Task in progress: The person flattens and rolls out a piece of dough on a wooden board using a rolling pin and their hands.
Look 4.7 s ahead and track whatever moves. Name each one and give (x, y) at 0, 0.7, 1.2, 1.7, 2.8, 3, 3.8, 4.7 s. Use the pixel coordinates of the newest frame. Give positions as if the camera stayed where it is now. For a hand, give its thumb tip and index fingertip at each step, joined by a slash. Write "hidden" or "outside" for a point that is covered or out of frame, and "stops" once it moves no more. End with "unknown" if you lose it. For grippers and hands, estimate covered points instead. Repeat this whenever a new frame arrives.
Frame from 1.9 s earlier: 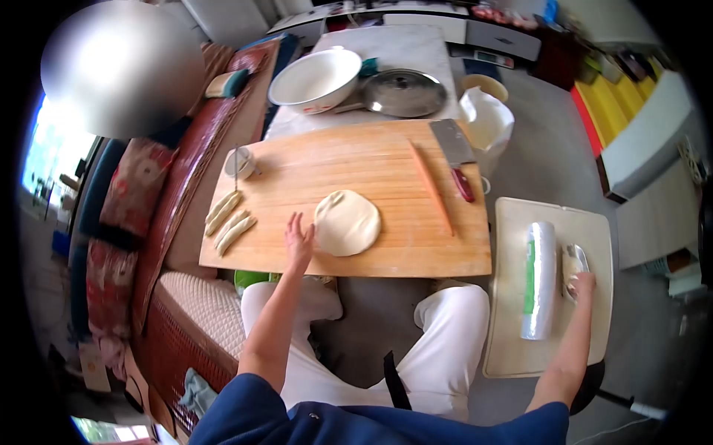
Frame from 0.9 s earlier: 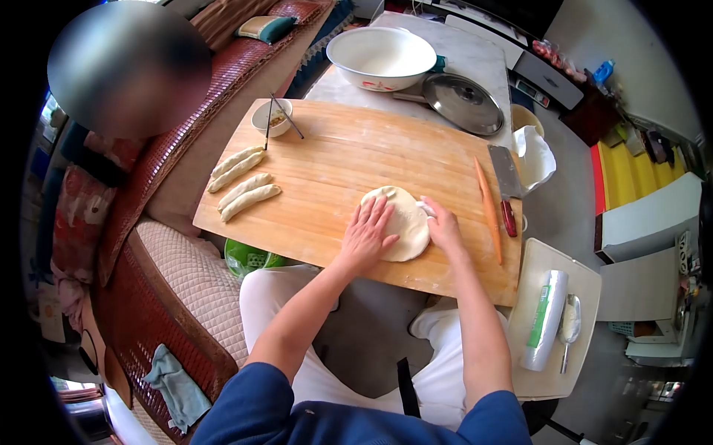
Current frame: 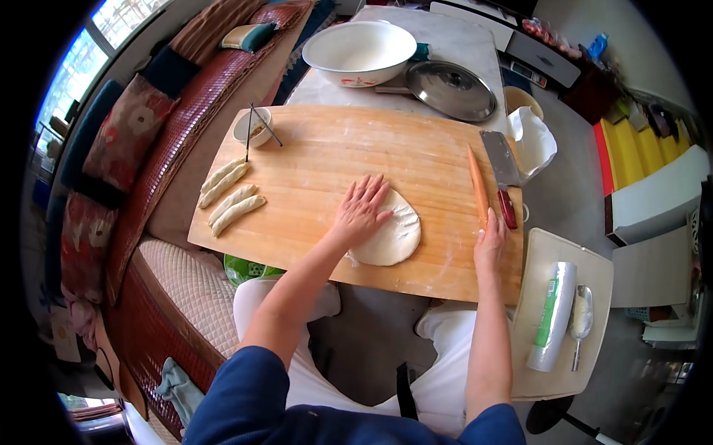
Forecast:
tapered wooden rolling pin: (480, 192) (478, 192) (406, 237) (409, 215) (396, 233) (403, 206) (412, 239) (463, 193)
right hand: (481, 232)/(492, 208) (483, 232)/(491, 208) (438, 273)/(437, 253) (441, 225)/(451, 206) (429, 236)/(438, 215) (431, 190)/(441, 171) (440, 250)/(446, 232) (483, 232)/(490, 228)

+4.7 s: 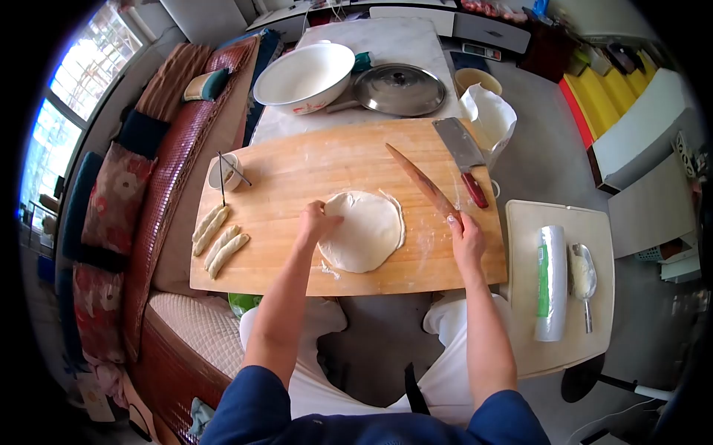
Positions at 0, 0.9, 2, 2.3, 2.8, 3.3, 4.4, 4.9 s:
round flat dough: (360, 231) (393, 196) (320, 198) (375, 217) (388, 221) stops
tapered wooden rolling pin: (426, 186) (452, 174) (453, 170) (459, 167) (441, 186) (399, 241) (394, 254) (381, 185)
left hand: (341, 223)/(328, 208) (370, 177)/(362, 172) (335, 184)/(338, 172) (415, 211)/(415, 202) (406, 219)/(399, 194) (351, 241)/(339, 222) (369, 289)/(353, 251) (351, 171)/(328, 156)
right hand: (450, 219)/(457, 213) (472, 211)/(477, 207) (473, 209)/(477, 206) (478, 208)/(481, 205) (463, 220)/(468, 214) (439, 249)/(441, 232) (436, 260)/(430, 239) (408, 167)/(408, 152)

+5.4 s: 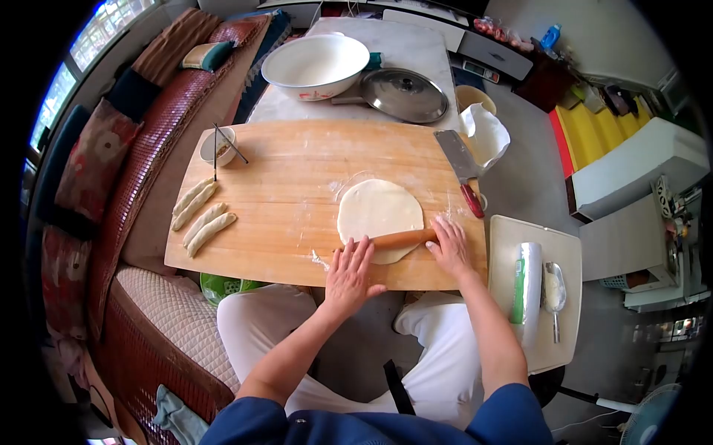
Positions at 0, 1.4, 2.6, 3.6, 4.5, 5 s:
round flat dough: (380, 220) (380, 220) (342, 222) (341, 212) (373, 232) (350, 227)
tapered wooden rolling pin: (401, 239) (374, 229) (433, 191) (434, 184) (433, 199) (375, 220)
left hand: (381, 285)/(372, 245) (336, 247)/(323, 218) (350, 230)/(336, 205) (314, 199)/(310, 192) (346, 216)/(346, 205) (342, 228)/(327, 198)
right hand: (429, 243)/(435, 220) (405, 231)/(408, 217) (446, 237)/(453, 225) (446, 227)/(453, 219) (450, 234)/(457, 225) (406, 214)/(406, 195)

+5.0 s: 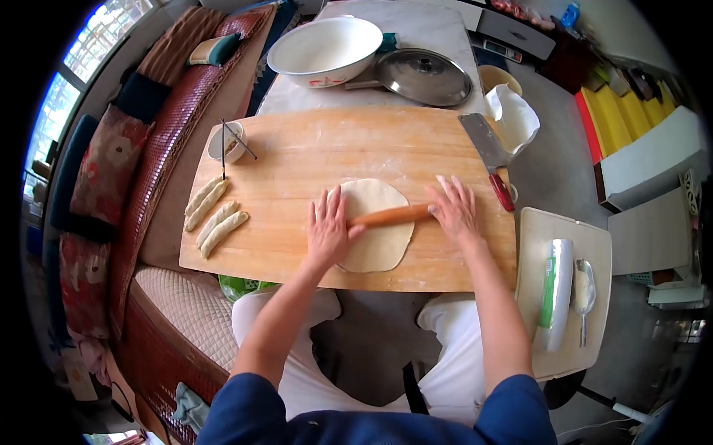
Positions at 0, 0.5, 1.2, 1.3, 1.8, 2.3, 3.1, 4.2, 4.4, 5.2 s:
round flat dough: (370, 225) (370, 225) (368, 228) (367, 228) (394, 195) (379, 216) (360, 216) (360, 221) (360, 220) (336, 215)
tapered wooden rolling pin: (396, 216) (402, 215) (462, 187) (455, 184) (456, 176) (412, 225) (397, 188) (416, 209) (427, 199) (354, 178)
left hand: (360, 225)/(343, 193) (369, 229)/(358, 197) (333, 232)/(320, 220) (329, 223)/(320, 216) (394, 158)/(394, 145) (347, 221)/(341, 206) (360, 165)/(343, 146) (325, 235)/(312, 228) (318, 226)/(312, 222) (315, 169)/(297, 156)
right hand: (430, 208)/(429, 187) (432, 212)/(432, 194) (473, 235)/(480, 227) (471, 233)/(478, 223) (470, 222)/(478, 212) (443, 248)/(451, 234) (427, 171)/(431, 152) (448, 243)/(455, 239) (452, 238)/(460, 234) (389, 160)/(387, 146)

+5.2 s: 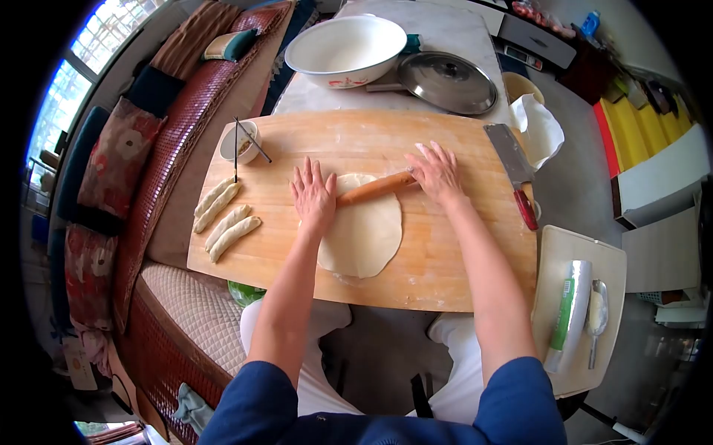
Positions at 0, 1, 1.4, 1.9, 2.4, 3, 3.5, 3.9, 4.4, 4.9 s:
round flat dough: (353, 226) (359, 235) (368, 216) (444, 227) (390, 238) (392, 230) stops
tapered wooden rolling pin: (374, 188) (445, 237) (488, 186) (503, 180) (462, 227) (427, 202) (443, 262) (442, 263) (427, 187) (449, 246)
left hand: (333, 176)/(314, 161) (368, 245)/(349, 216) (407, 206)/(392, 175) (496, 235)/(490, 201) (415, 238)/(407, 203) (387, 182)/(374, 160) (404, 292)/(400, 256) (404, 281)/(393, 244) (398, 167)/(376, 146) (421, 280)/(411, 241)
right hand: (412, 170)/(410, 155) (476, 263)/(484, 247) (495, 236)/(504, 226) (506, 230)/(515, 222) (487, 263)/(497, 250) (462, 189)/(465, 171) (474, 265)/(479, 242) (475, 277)/(477, 256) (455, 171)/(458, 152) (477, 251)/(481, 231)

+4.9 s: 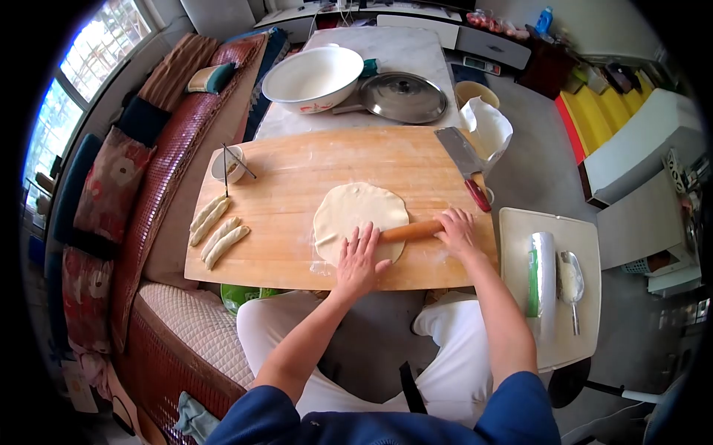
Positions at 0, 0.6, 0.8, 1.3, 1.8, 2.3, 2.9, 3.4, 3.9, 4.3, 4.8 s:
round flat dough: (361, 227) (354, 218) (345, 198) (415, 217) (348, 234) (348, 234) (348, 234) (352, 223) stops
tapered wooden rolling pin: (409, 231) (448, 187) (463, 187) (480, 178) (391, 242) (393, 204) (396, 243) (432, 192) (389, 224) (378, 179) (401, 219)
left hand: (387, 262)/(374, 229) (382, 224)/(372, 198) (376, 197)/(360, 175) (449, 232)/(443, 205) (350, 264)/(346, 235) (370, 192)/(354, 169) (367, 263)/(357, 230) (372, 227)/(367, 200) (352, 236)/(342, 207) (347, 174)/(330, 158) (379, 253)/(368, 219)
right hand: (435, 235)/(436, 217) (461, 226)/(468, 222) (471, 225)/(477, 221) (479, 222)/(484, 221) (428, 256)/(433, 242) (415, 193)/(422, 177) (424, 251)/(426, 232) (456, 228)/(460, 223) (425, 233)/(426, 218) (404, 163)/(405, 152) (429, 224)/(428, 206)

